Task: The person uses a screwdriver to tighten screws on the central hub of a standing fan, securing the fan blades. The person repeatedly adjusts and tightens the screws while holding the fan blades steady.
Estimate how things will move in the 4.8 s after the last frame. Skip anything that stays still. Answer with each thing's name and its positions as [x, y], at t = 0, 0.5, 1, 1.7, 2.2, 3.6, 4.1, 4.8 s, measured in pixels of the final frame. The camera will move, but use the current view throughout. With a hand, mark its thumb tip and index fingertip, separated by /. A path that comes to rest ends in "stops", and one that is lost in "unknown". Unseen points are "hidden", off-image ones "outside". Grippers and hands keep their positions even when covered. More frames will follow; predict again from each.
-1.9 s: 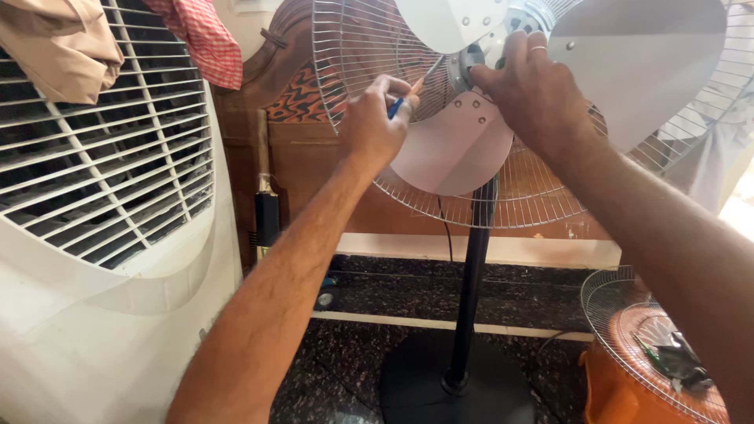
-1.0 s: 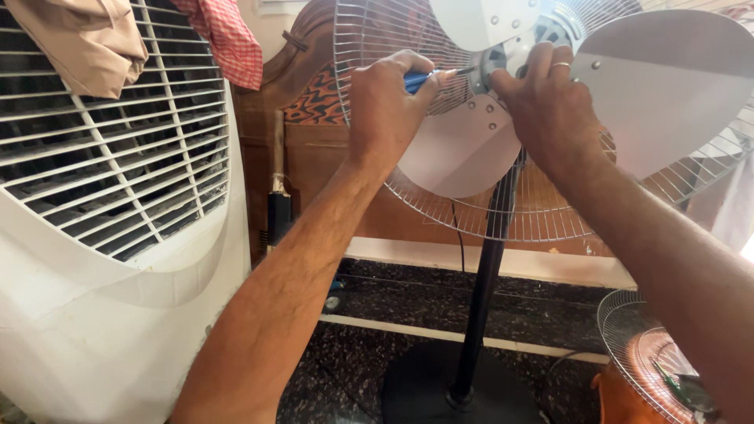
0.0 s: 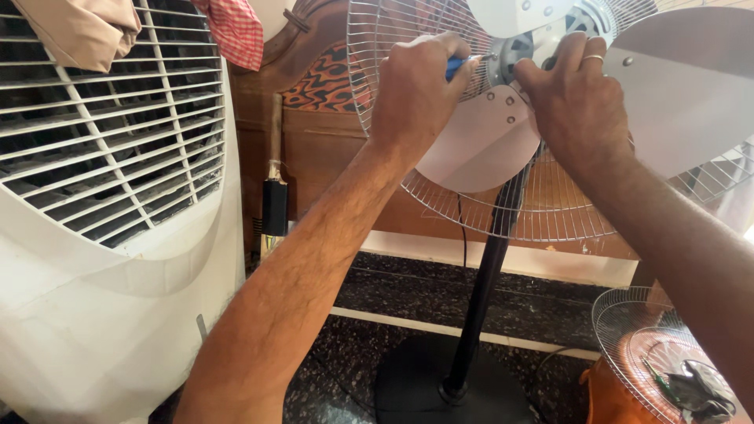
blue-handled screwdriver: [459, 65] [469, 67] [484, 65] [479, 61] hidden hidden hidden hidden
left hand: [477, 60]/[467, 54] [484, 63]/[474, 60] [477, 71]/[477, 67] [484, 60]/[468, 59] [488, 55]/[478, 61] [476, 70]/[475, 63] [501, 61]/[499, 55] [484, 66]/[478, 71]

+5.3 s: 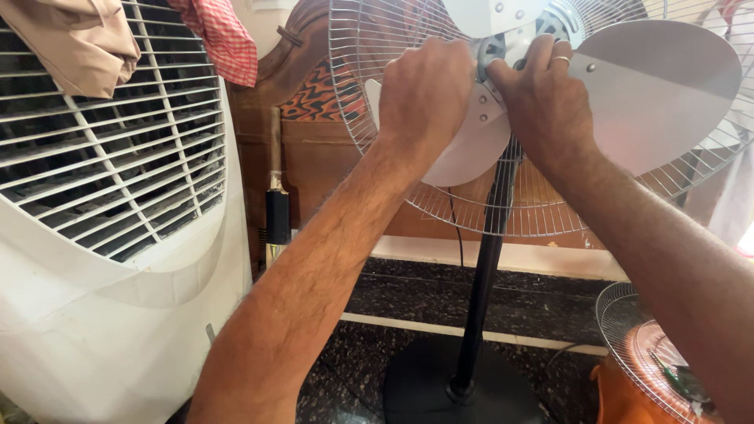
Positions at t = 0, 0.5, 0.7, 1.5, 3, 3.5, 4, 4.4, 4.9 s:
blue-handled screwdriver: hidden [443, 67] [423, 77] [369, 8] [484, 6] [521, 3] outside outside outside
three-blade fan rotor: [518, 48] [517, 49] [517, 50] [514, 55] [524, 66] stops
left hand: [460, 69]/[454, 70] [456, 61]/[429, 77] [437, 74]/[412, 83] [362, 19]/[337, 0] [492, 17]/outside [527, 13]/outside [537, 18]/[530, 12] [534, 28]/[539, 13] [531, 43]/outside
right hand: [518, 80]/[512, 80] [519, 81]/[508, 79] [523, 85]/[510, 80] [483, 88]/[543, 7] [491, 86]/[527, 35] [490, 83]/[527, 55] [490, 83]/[526, 51] [497, 76]/[524, 60] [495, 78]/[529, 70]

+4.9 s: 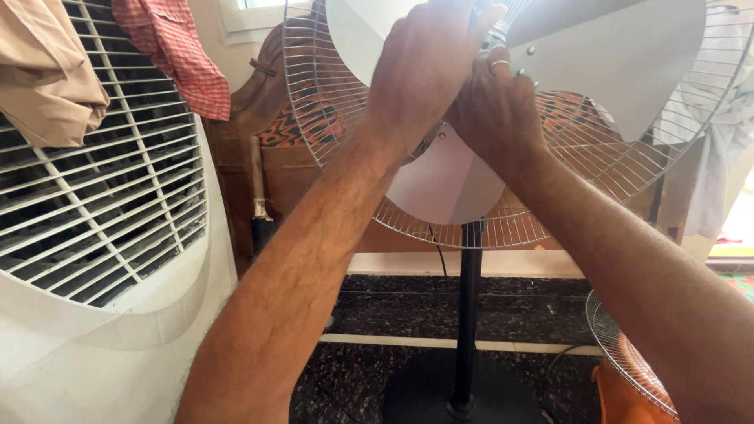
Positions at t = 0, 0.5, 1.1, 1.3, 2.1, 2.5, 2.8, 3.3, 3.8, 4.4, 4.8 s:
blue-handled screwdriver: [475, 14] [455, 3] [455, 18] [457, 17] [462, 28] [459, 35] [455, 32] [469, 37] [462, 27] [456, 26] [458, 32]
left hand: [466, 63]/[487, 14] [471, 18]/[452, 11] [475, 27]/[446, 19] [481, 23]/[451, 14] [479, 34]/[462, 11] [477, 39]/[456, 18] [478, 37]/[454, 15] [485, 41]/[467, 13] [482, 32]/[455, 22] [476, 31]/[449, 13] [481, 33]/[455, 12]
right hand: [449, 94]/[481, 83] [445, 94]/[472, 49] [451, 91]/[478, 47] [444, 93]/[477, 68] [446, 93]/[482, 55] [451, 91]/[480, 51] [444, 92]/[479, 49] [460, 88]/[480, 51] [451, 89]/[476, 69] [443, 94]/[478, 51] [451, 91]/[480, 50]

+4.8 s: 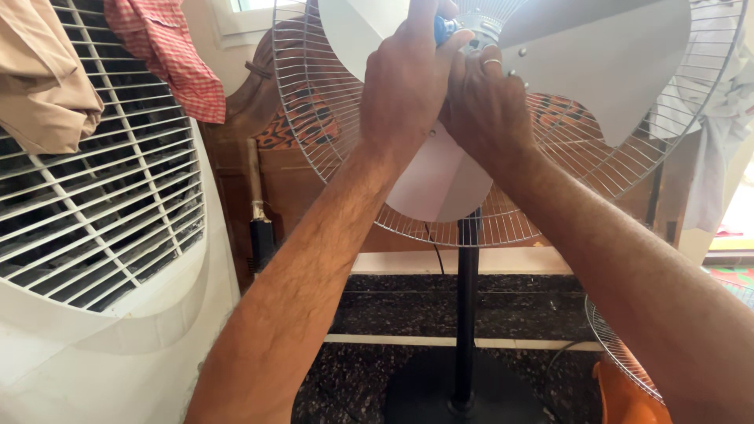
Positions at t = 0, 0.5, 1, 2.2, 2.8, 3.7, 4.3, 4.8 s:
blue-handled screwdriver: [445, 29] [454, 28] [449, 29] [444, 33] [456, 40] [440, 14] [456, 17] hidden
left hand: [468, 30]/[442, 9] [472, 35]/[452, 9] [467, 37]/[447, 12] [461, 35]/[443, 13] [468, 41]/[456, 20] [455, 18]/[437, 22] [452, 48]/[445, 29] [459, 47]/[445, 43]
right hand: [442, 88]/[470, 47] [451, 86]/[466, 71] [439, 89]/[471, 42] [440, 86]/[469, 38] [452, 84]/[468, 61] [440, 89]/[462, 48] [435, 95]/[466, 56] [438, 93]/[466, 73]

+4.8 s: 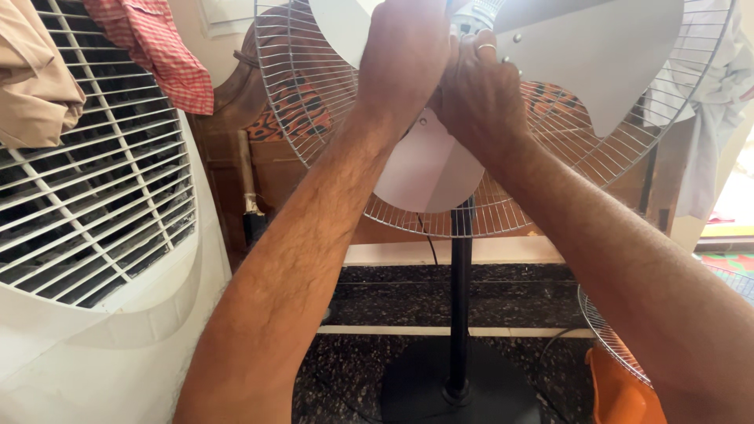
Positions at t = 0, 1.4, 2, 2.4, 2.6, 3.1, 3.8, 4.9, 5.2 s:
blue-handled screwdriver: hidden [440, 11] [439, 24] [364, 82] [355, 101] [369, 108] [451, 109] [524, 107] [536, 96]
three-blade fan rotor: [459, 64] [458, 64] [462, 63] [459, 64] [458, 71] [463, 80] [454, 79] [460, 78] [458, 69]
left hand: [450, 35]/[436, 31] [459, 20]/[436, 14] [449, 32]/[431, 23] [381, 91]/[360, 80] [370, 112]/[352, 101] [381, 122]/[366, 110] [447, 166]/[445, 128] [485, 85]/[431, 68] [477, 56]/[443, 59]
right hand: [430, 82]/[458, 62] [432, 80]/[461, 48] [435, 72]/[463, 25] [437, 98]/[451, 21] [453, 94]/[471, 60] [480, 118]/[522, 129] [462, 104]/[427, 142] [524, 120]/[531, 116] [546, 111]/[555, 87]

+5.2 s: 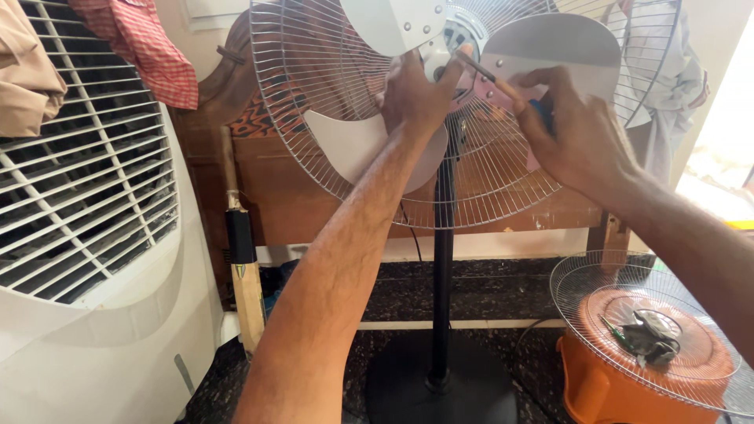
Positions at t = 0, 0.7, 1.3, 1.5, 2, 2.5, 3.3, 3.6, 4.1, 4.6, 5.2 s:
blue-handled screwdriver: [514, 94] [563, 77] [531, 80] [526, 81] [524, 75] [520, 77] [521, 77] [517, 78] [520, 76] stops
three-blade fan rotor: [441, 68] [450, 59] [453, 61] [452, 61] [457, 61] stops
left hand: [460, 56]/[427, 59] [474, 71]/[447, 49] [468, 69]/[451, 45] [469, 71]/[449, 45] [479, 70]/[459, 47] [483, 70]/[464, 59] [481, 72]/[461, 55] [487, 75]/[461, 53] stops
right hand: [523, 108]/[531, 87] [569, 92]/[590, 79] [559, 107]/[540, 83] [551, 109]/[537, 82] [544, 102]/[539, 83] [553, 102]/[534, 75] [559, 99]/[543, 80] [533, 98]/[531, 75] [548, 103]/[533, 73] [551, 105]/[545, 88] [552, 107]/[541, 83]

